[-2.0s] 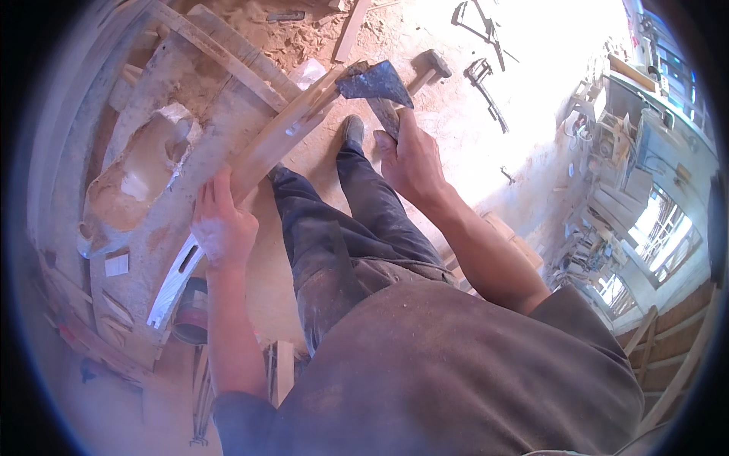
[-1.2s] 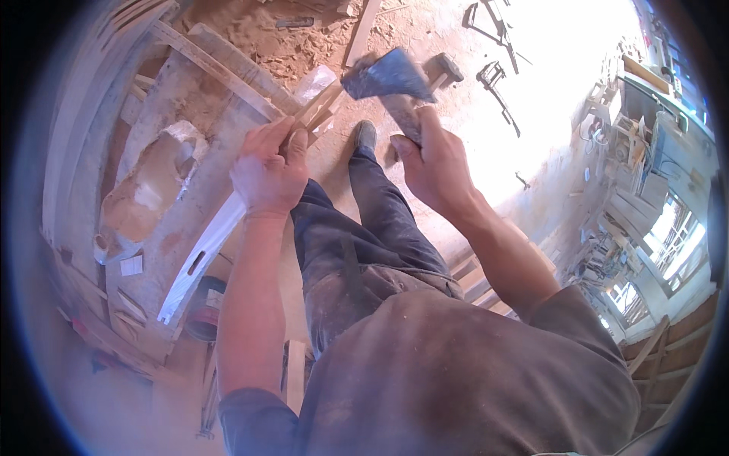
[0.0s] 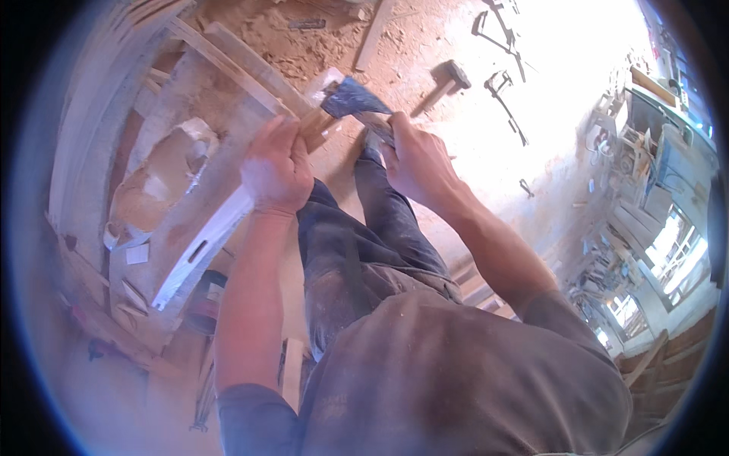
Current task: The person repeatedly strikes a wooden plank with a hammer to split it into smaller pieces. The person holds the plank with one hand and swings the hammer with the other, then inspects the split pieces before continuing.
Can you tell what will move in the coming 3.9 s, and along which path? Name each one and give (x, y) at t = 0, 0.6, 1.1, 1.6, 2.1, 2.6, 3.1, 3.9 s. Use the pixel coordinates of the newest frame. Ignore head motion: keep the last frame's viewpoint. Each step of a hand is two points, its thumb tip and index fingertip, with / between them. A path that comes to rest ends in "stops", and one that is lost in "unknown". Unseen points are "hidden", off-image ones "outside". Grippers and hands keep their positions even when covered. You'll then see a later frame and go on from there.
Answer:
hatchet with wooden handle: (370, 117) (412, 93) (385, 103) (443, 91) (384, 111) (419, 93) (378, 115) (400, 126)
left hand: (298, 138)/(297, 120) (278, 135)/(283, 119) (273, 135)/(275, 114) (268, 137)/(268, 112) (268, 138)/(263, 111) (261, 145)/(255, 116) (259, 143)/(253, 116) (264, 148)/(246, 119)
right hand: (386, 146)/(393, 135) (404, 126)/(416, 123) (390, 130)/(397, 121) (413, 114)/(420, 114) (396, 130)/(401, 125) (405, 114)/(412, 115) (378, 140)/(389, 132) (382, 151)/(386, 147)

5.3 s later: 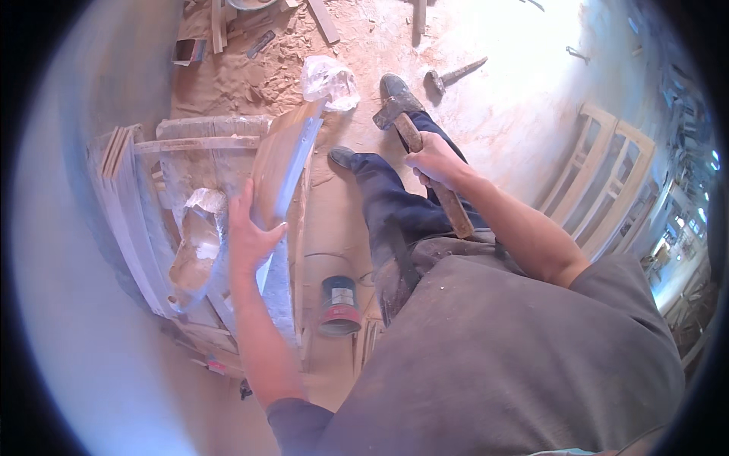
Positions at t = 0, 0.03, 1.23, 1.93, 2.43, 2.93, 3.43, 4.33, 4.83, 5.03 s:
hatchet with wooden handle: (410, 137) (410, 137) (372, 118) (277, 171) (242, 231) stops
wooden plank with slotted ends: (270, 205) (270, 207) (248, 203) (193, 283) (199, 389) (242, 430) (257, 420) (249, 383) stops
left hand: (280, 225)/(251, 184) (280, 226)/(254, 185) (267, 198)/(236, 173) (215, 305)/(164, 271) (219, 417)/(182, 377) (246, 453)/(213, 423) (250, 435)/(226, 413) (252, 409)/(237, 401) (255, 416)/(239, 399) (256, 418)/(240, 401)
right hand: (406, 159)/(412, 153) (405, 159)/(411, 153) (366, 147)/(376, 142) (278, 227)/(279, 219) (271, 386)/(210, 361) (324, 391)/(280, 403) (332, 399)/(296, 407) (320, 357)/(280, 342) (321, 349)/(282, 334) (321, 347)/(283, 331)

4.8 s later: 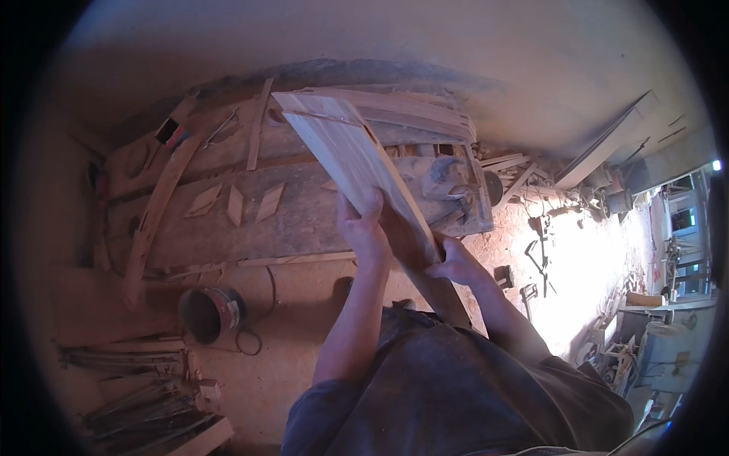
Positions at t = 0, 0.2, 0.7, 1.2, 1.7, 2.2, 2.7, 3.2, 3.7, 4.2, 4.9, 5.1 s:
hatchet with wooden handle: (451, 209) (451, 209) (451, 209) (451, 209) (451, 209) (483, 255) (528, 248) (538, 242) (540, 244) (525, 240) (520, 261) (514, 269)
wooden plank with slotted ends: (376, 194) (376, 193) (375, 174) (365, 171) (383, 221) (435, 236) (448, 230) (450, 233) (449, 233) (448, 233) (447, 238) (440, 241)
left hand: (374, 188)/(353, 170) (374, 188)/(353, 171) (375, 165)/(341, 152) (372, 197)/(361, 150) (367, 240)/(390, 204) (425, 251)/(447, 221) (444, 242)/(461, 216) (443, 243)/(461, 220) (444, 243)/(460, 221) (443, 243)/(459, 220) (442, 248)/(463, 233) (439, 250)/(457, 239)
right hand: (425, 273)/(419, 238) (425, 273)/(416, 239) (406, 254)/(396, 219) (365, 244)/(359, 226) (405, 237)/(417, 233) (467, 299)/(464, 298) (500, 268)/(502, 272) (509, 260)/(510, 264) (513, 261)/(513, 264) (497, 261)/(498, 265) (490, 283)/(491, 288) (486, 292)/(487, 296)

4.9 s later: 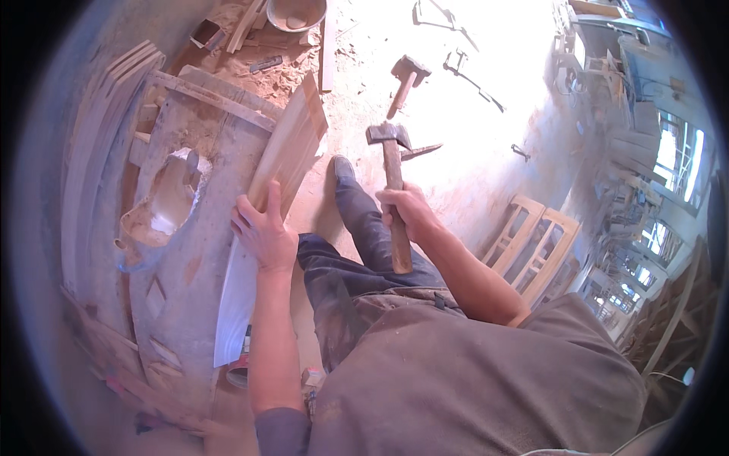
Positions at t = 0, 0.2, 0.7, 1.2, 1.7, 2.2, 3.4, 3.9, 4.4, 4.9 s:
hatchet with wooden handle: (392, 162) (398, 174) (375, 147) (381, 144) (366, 125) (347, 118) (427, 61) (371, 107) (357, 104) (389, 73)
wooden plank with slotted ends: (264, 211) (263, 217) (266, 211) (261, 200) (255, 197) (254, 198) (250, 199) (251, 195) stops
left hand: (275, 218)/(274, 182) (276, 219)/(278, 188) (276, 219)/(280, 193) (267, 210)/(256, 168) (280, 183)/(263, 167) (278, 176)/(261, 169) (280, 176)/(300, 142) (282, 178)/(303, 146) (284, 188)/(303, 153) (284, 188)/(301, 155)
right hand: (377, 195)/(385, 198) (383, 203)/(390, 204) (362, 180)/(370, 183) (370, 185)/(379, 187) (372, 160)/(382, 149) (362, 151)/(371, 138) (392, 111)/(407, 107) (367, 149)/(377, 147) (366, 140)/(374, 135) (381, 112)/(388, 111)

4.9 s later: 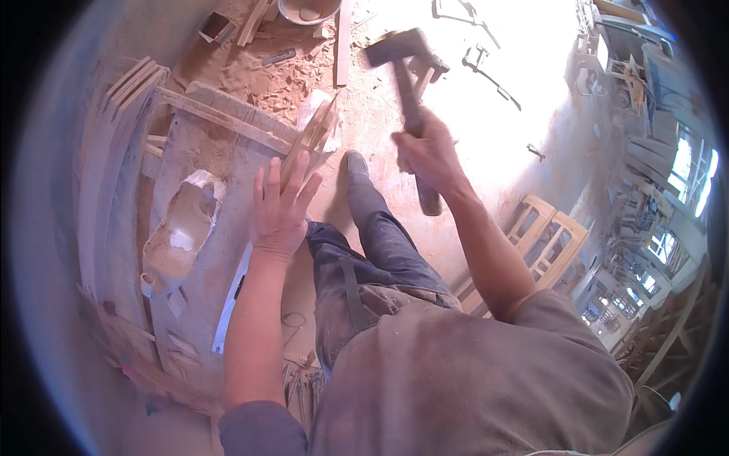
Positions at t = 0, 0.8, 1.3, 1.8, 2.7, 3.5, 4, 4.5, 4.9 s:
hatchet with wooden handle: (406, 85) (365, 108) (365, 113) (375, 124) (377, 220) (362, 191) (383, 177) (386, 135) (373, 101)
wooden plank with slotted ends: (265, 211) (267, 210) (268, 215) (260, 219) (273, 228) (294, 223) (288, 227) (261, 212) (262, 212)
left hand: (298, 204)/(314, 175) (291, 200)/(314, 174) (292, 206)/(313, 179) (290, 202)/(312, 174) (274, 258)/(260, 229) (284, 257)/(277, 239) (276, 272)/(262, 246) (271, 219)/(252, 206) (278, 205)/(257, 199)
right hand: (396, 135)/(402, 133) (390, 147)/(398, 139) (389, 158)/(397, 149) (377, 170)/(386, 167) (359, 247)/(362, 244) (346, 199)/(341, 196) (363, 201)/(357, 198) (380, 174)/(385, 167) (381, 144)/(386, 137)

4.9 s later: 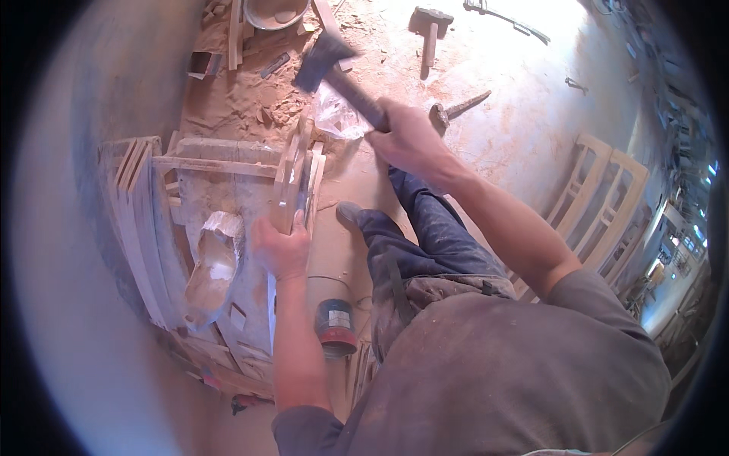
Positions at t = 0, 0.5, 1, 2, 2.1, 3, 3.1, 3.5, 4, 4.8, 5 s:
hatchet with wooden handle: (347, 91) (390, 63) (434, 53) (378, 81) (380, 84) (365, 84) (355, 111) (349, 112) (351, 118) (411, 203) (412, 203)
wooden plank with slotted ends: (282, 228) (283, 233) (285, 231) (283, 241) (284, 242) (284, 246) (283, 244) (283, 247) (283, 247) (279, 250) (277, 251)
left hand: (297, 217)/(274, 218) (300, 220)/(276, 220) (301, 219)/(279, 218) (304, 215)/(280, 213) (303, 214)/(280, 212) (304, 213)/(282, 211) (306, 213)/(283, 212) (302, 216)/(283, 213) (306, 208)/(281, 211) (293, 175)/(261, 172) (295, 184)/(259, 166)
right hand: (371, 133)/(377, 123) (373, 115)/(381, 105) (397, 99)/(411, 96) (377, 152)/(386, 142) (375, 156)/(386, 144) (379, 142)/(389, 128) (380, 144)/(386, 130) (376, 153)/(387, 140) (379, 159)/(387, 150) (416, 244)/(422, 236) (414, 243)/(423, 236)

